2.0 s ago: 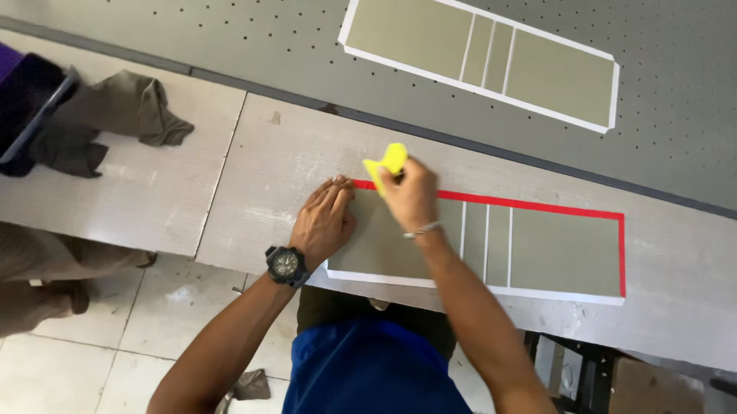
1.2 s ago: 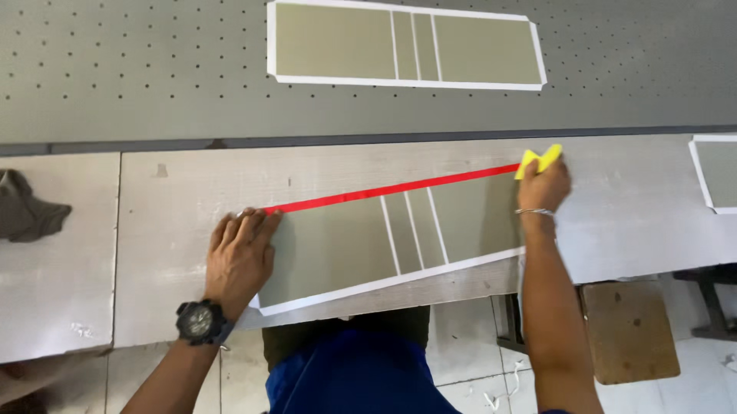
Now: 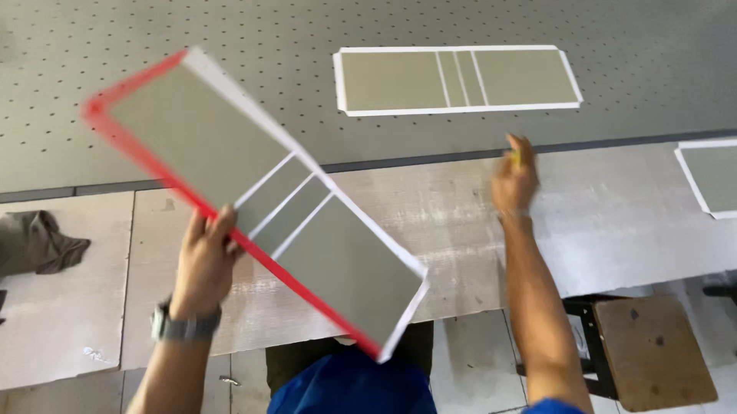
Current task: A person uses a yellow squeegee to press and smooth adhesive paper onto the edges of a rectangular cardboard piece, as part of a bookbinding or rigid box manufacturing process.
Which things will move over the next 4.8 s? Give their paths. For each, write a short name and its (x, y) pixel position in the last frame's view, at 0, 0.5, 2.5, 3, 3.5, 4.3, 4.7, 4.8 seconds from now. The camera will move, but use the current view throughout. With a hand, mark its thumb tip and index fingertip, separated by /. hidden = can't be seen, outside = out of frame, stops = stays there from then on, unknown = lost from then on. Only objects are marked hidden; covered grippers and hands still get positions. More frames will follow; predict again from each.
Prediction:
yellow squeegee: (515, 159) (431, 105) (381, 235) (331, 214) (551, 241) (547, 274) (540, 255) (535, 257)
grey cardboard cover with red edges: (271, 205) (306, 276) (357, 257) (357, 257) (357, 257) (338, 252) stops
large grey cardboard cover with white flaps: (461, 79) (439, 84) (304, 125) outside (125, 265) stops
left hand: (232, 216)/(224, 228) (304, 341)/(312, 348) unknown
right hand: (515, 166)/(510, 142) (435, 116)/(436, 96) (380, 255)/(377, 238) (332, 224)/(319, 215) (548, 246)/(550, 233) (542, 274)/(543, 273) (537, 255)/(543, 258) (538, 256)/(544, 257)

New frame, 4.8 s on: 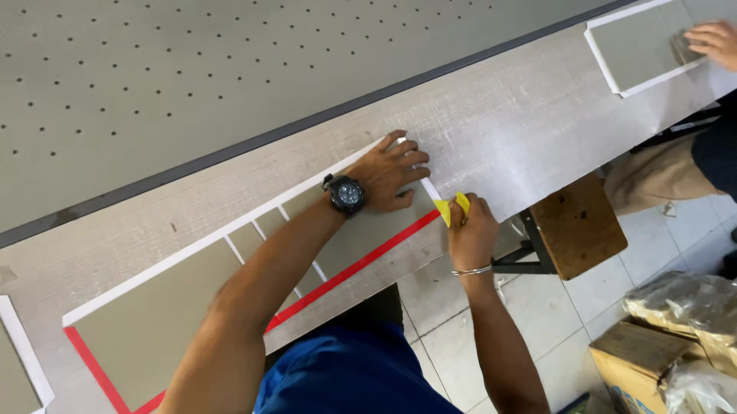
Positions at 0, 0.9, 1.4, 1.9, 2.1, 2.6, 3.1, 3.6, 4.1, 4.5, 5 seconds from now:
yellow squeegee: (453, 208) (402, 219) (430, 173) (495, 186) (458, 143) (418, 148) (439, 150) (414, 189) (394, 171) (442, 151) (453, 141)
grey cardboard cover with red edges: (263, 260) (264, 259) (266, 265) (270, 267) (270, 262) (278, 245) (278, 245) (282, 241) (282, 242) (277, 242) (300, 236)
left hand: (415, 197)/(429, 177) (410, 172)/(407, 177) (404, 150)/(400, 155) (412, 178)/(418, 173) (363, 196)/(353, 159) (382, 207)/(358, 184) (361, 223)/(356, 190) (378, 214)/(382, 179) (377, 216)/(382, 181) (363, 225)/(362, 189) (387, 208)/(378, 188)
right hand: (454, 207)/(460, 206) (411, 229)/(398, 216) (424, 184)/(418, 181) (483, 192)/(481, 185) (447, 158)/(451, 147) (407, 166)/(408, 163) (433, 166)/(422, 160) (429, 205)/(406, 189) (402, 186)/(402, 180) (443, 165)/(449, 163) (452, 154)/(459, 160)

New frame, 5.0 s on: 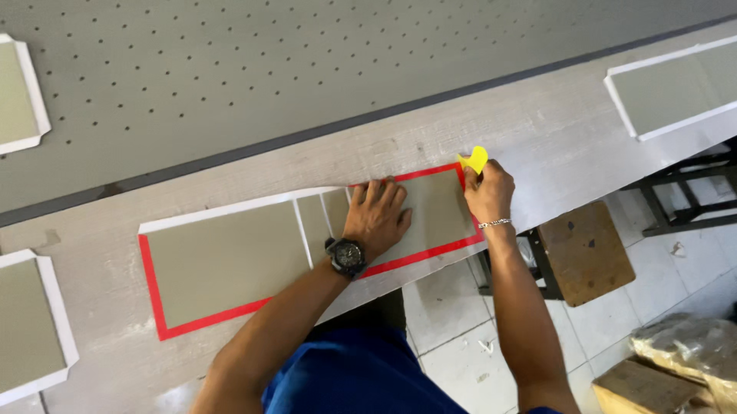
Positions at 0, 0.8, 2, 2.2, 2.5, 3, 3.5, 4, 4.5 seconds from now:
yellow squeegee: (473, 161) (429, 163) (473, 146) (389, 168) (390, 171) (379, 182) (448, 139) (352, 187) (370, 158)
grey cardboard cover with red edges: (320, 239) (318, 239) (350, 227) (352, 227) (354, 228) (365, 222) stops
left hand: (408, 218)/(401, 198) (396, 222)/(391, 204) (383, 216)/(375, 187) (380, 216)/(374, 189) (360, 224)/(340, 187) (366, 216)/(348, 185) (358, 227)/(345, 191) stops
right hand: (471, 173)/(478, 179) (432, 176)/(437, 175) (468, 155)/(472, 149) (396, 182)/(397, 176) (390, 184)/(393, 179) (388, 187)/(371, 184) (445, 151)/(448, 145) (363, 198)/(355, 191) (372, 170)/(382, 169)

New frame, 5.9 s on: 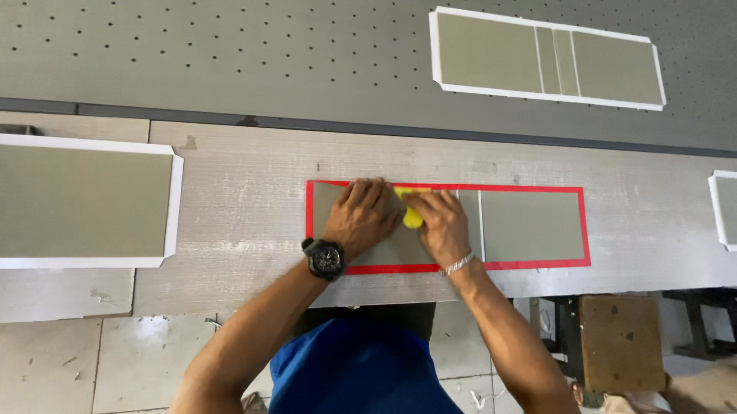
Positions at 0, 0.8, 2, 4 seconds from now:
yellow squeegee: (411, 208) (394, 182) (353, 178) hidden
large grey cardboard cover with white flaps: (81, 202) (81, 202) (81, 202) outside
left hand: (399, 222)/(393, 194) (360, 219)/(353, 185) (325, 221)/(332, 200) outside
right hand: (421, 218)/(407, 210) (396, 197)/(395, 189) (349, 194)/(358, 190) unknown

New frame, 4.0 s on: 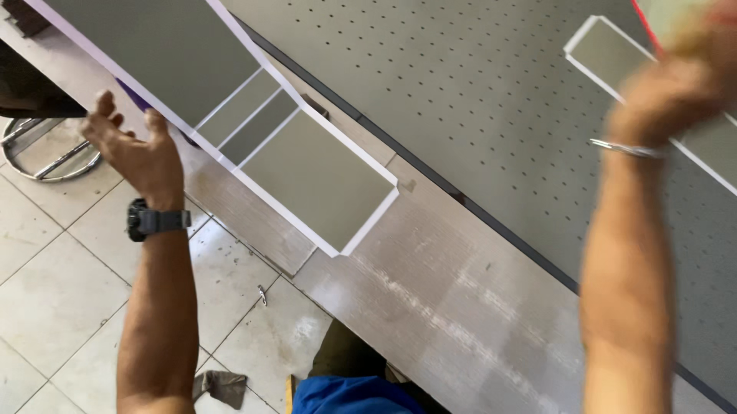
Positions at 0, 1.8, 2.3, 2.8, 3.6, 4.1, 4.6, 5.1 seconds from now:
yellow squeegee: hidden outside outside outside (587, 376) (464, 260) (457, 257) hidden
large grey cardboard cover with white flaps: (242, 117) (552, 150) (389, 323) (269, 355) stops
grey cardboard cover with white flaps: (702, 136) (702, 136) (702, 136) outside (698, 319) (550, 196) (540, 195) (537, 196)
left hand: (149, 118)/(108, 100) (385, 17)/outside (295, 333)/(296, 303) (305, 394)/(320, 344) (586, 310)/(575, 283) (458, 208)/(433, 192) (464, 211)/(438, 212) (447, 185)/(433, 181)

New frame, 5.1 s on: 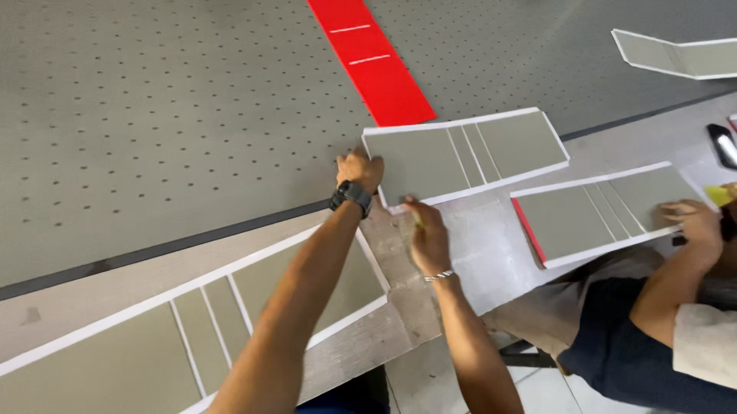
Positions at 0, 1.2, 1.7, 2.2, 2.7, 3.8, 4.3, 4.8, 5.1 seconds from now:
yellow squeegee: hidden (518, 303) (569, 359) outside outside outside (728, 348) (645, 343) (691, 368)
large grey cardboard cover with white flaps: (205, 334) hidden hidden (331, 179) stops
grey cardboard cover with white flaps: (469, 156) (452, 279) (486, 318) (488, 302) (469, 297) (467, 295) (475, 300) stops
right hand: (423, 236)/(404, 210) (527, 325)/(514, 283) (580, 372)/(560, 331) outside/(704, 408) outside outside (713, 351)/(718, 348) (649, 360)/(636, 334) (686, 385)/(677, 363)

